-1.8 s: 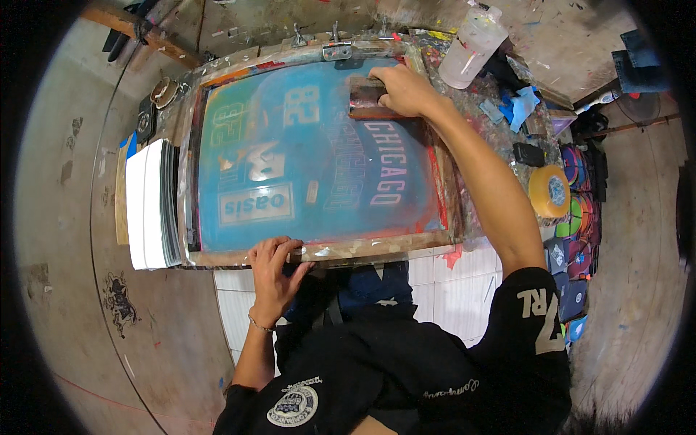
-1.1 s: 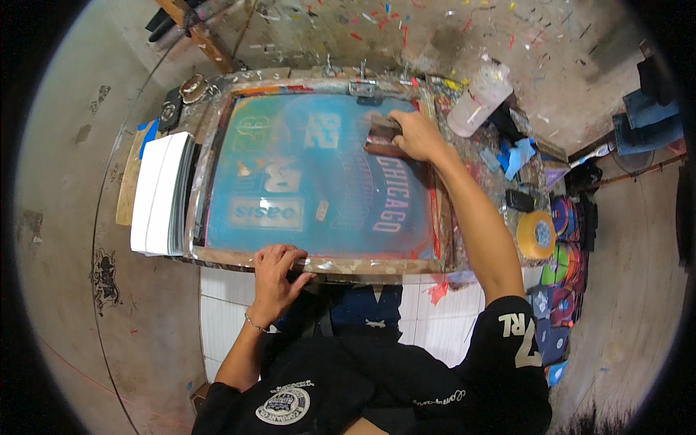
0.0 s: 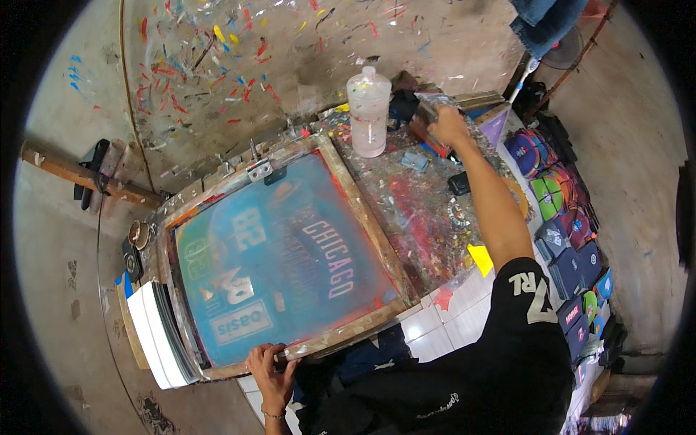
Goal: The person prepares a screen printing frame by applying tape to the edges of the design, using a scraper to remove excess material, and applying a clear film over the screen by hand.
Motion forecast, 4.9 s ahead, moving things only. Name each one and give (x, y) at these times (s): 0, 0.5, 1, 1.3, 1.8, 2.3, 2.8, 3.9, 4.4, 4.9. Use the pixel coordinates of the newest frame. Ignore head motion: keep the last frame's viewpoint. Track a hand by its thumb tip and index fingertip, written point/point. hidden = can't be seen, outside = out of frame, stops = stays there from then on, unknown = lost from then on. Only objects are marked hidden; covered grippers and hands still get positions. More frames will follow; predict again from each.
wooden squeegee scraper: (433, 111) (433, 123) stops
roll of yellowish clear packing tape: (519, 200) (519, 200) (519, 200) (519, 200) (496, 208) (282, 303) (249, 303) (266, 312) (275, 299) (288, 296)
left hand: (299, 361)/(281, 349) (302, 361)/(282, 344) (292, 361)/(272, 348) (282, 362)/(265, 352) (283, 350)/(268, 333) (280, 330)/(280, 298) (267, 336)/(245, 306) (268, 328)/(249, 307) (272, 324)/(258, 308) (261, 331)/(250, 322)
right hand: (432, 127)/(437, 112) (438, 132)/(444, 115) (415, 242)/(417, 229) (457, 225)/(466, 208) (485, 232)/(512, 186) (334, 316)/(310, 294) (277, 348)/(262, 310) (279, 334)/(277, 291) (287, 331)/(286, 294) (278, 335)/(277, 300)

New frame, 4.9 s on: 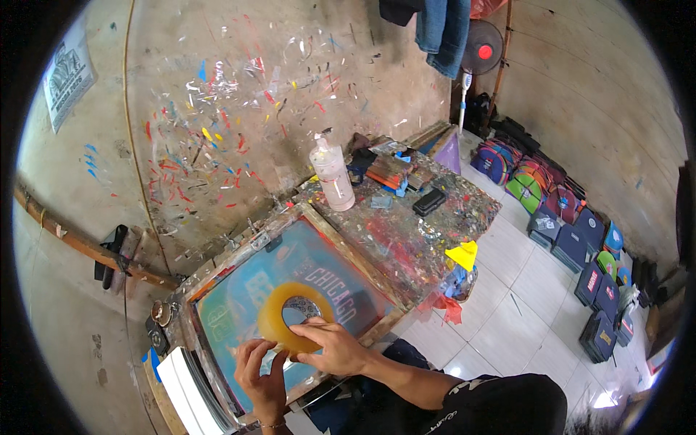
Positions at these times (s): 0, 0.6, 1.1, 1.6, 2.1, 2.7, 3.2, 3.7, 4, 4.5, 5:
roll of yellowish clear packing tape: (296, 316) (280, 364) (350, 391) (362, 406) (353, 395) (352, 403) (353, 403) (355, 406) (365, 404) (361, 401) (362, 399)
left hand: (280, 354)/(269, 345) (279, 378)/(272, 372) (328, 412)/(321, 404) (346, 405)/(347, 403) (336, 401)/(337, 399) (335, 404)/(337, 402) (333, 404)/(331, 402) (338, 405)/(337, 406) (347, 405)/(349, 406) (343, 400)/(346, 404) (343, 394)/(345, 400)
right hand: (296, 358)/(290, 327) (299, 382)/(291, 352) (342, 419)/(353, 398) (366, 422)/(361, 402) (360, 414)/(358, 403) (361, 418)/(355, 401) (360, 420)/(358, 399) (363, 425)/(367, 404) (368, 421)/(373, 402) (362, 418)/(376, 399) (359, 415)/(376, 397)

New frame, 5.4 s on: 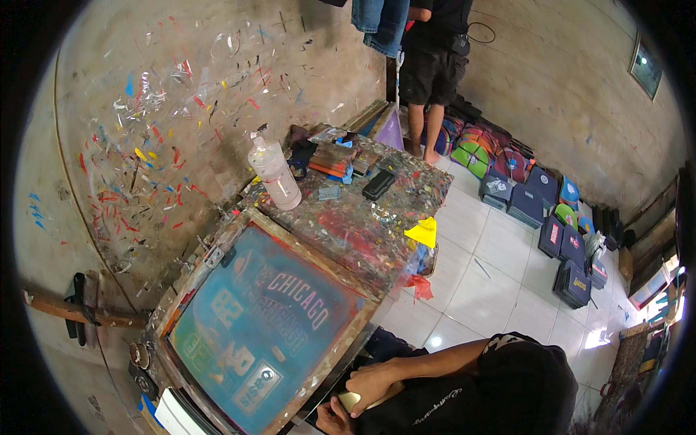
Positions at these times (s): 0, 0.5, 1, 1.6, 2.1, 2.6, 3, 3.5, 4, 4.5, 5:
roll of yellowish clear packing tape: (353, 399) (367, 394) (379, 392) (416, 358) (427, 365) (417, 348) (441, 347) (420, 265) (424, 184) stops
strip of clear tape: hidden hidden (345, 411) (309, 430) outside outside hidden outside outside outside hidden
left hand: (338, 397)/(337, 401) (337, 403)/(333, 407) (323, 415)/(326, 424) outside unknown
right hand: (358, 415)/(368, 392) (367, 411)/(377, 390) (395, 406)/(367, 384) (426, 376)/(396, 361) (436, 383)/(417, 388) (439, 399)/(416, 391) (453, 405)/(433, 394) (426, 282)/(423, 279) (406, 184)/(409, 177) (433, 305)/(412, 278) (478, 327)/(457, 326)

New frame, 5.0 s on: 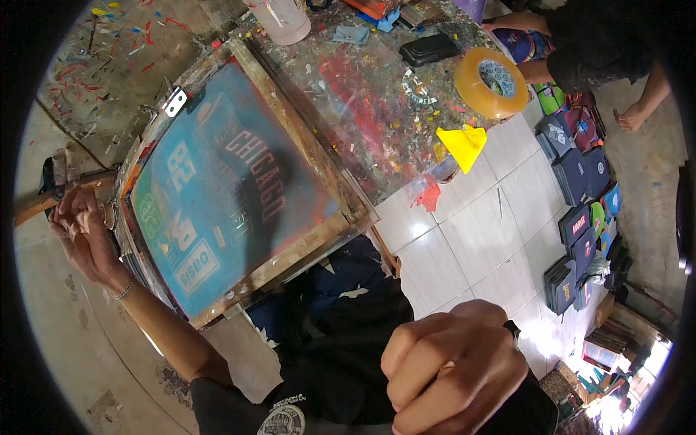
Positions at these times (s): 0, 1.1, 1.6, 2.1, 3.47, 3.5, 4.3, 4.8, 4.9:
left hand: (54, 224)/(57, 223) (239, 76)/(233, 75) (247, 77)/(238, 77) (257, 94)/(223, 78) (295, 145)/(248, 109) (293, 143)/(246, 108) (293, 158)/(249, 118) (270, 152)/(229, 124) (266, 146)/(228, 118)
right hand: outside/(398, 429) (354, 306)/(358, 242) (356, 303)/(359, 241) (357, 300)/(358, 238) (351, 299)/(353, 231) (351, 299)/(352, 232) (351, 298)/(349, 231) (351, 247)/(340, 249) (346, 234)/(342, 244)

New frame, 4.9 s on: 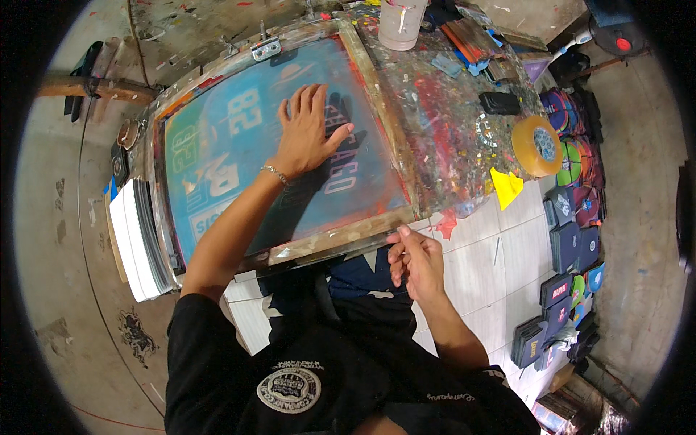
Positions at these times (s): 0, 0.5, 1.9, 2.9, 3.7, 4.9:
left hand: (350, 127)/(324, 87) (348, 99)/(329, 66) (373, 143)/(352, 92) unknown
right hand: (404, 229)/(393, 238) (410, 224)/(401, 235) (409, 228)/(403, 242) (406, 232)/(399, 239) (401, 238)/(393, 233) (420, 248)/(407, 243)

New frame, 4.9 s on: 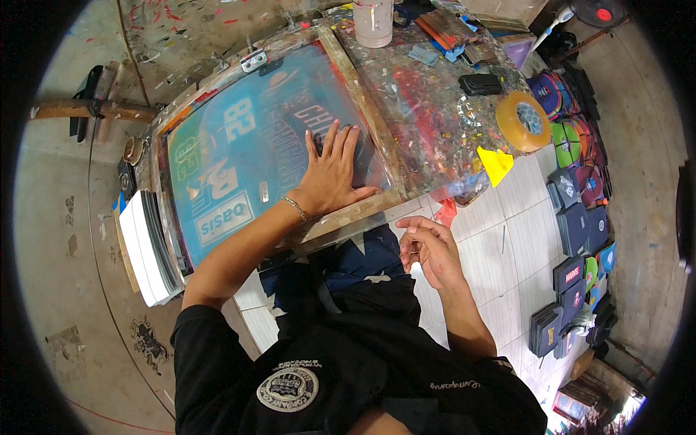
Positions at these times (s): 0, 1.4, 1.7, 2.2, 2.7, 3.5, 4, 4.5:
roll of yellowish clear packing tape: (523, 122) (523, 122) (523, 122) (523, 122) (523, 122) (523, 122) (514, 124) (529, 154)
strip of clear tape: (369, 133) (367, 124) (357, 116) stops
left hand: (376, 186)/(351, 128) (392, 241)/(401, 203) (400, 274)/(411, 243) (366, 234)/(346, 194) (366, 234)/(346, 193) (361, 229)/(341, 191) (365, 227)/(345, 190) (368, 243)/(347, 198)
right hand: (411, 229)/(399, 226) (425, 213)/(417, 209) (432, 178)/(431, 164) (326, 150)/(337, 103) (310, 132)/(314, 89) (443, 75)/(454, 59) (505, 106)/(514, 104) (544, 141)/(542, 140)

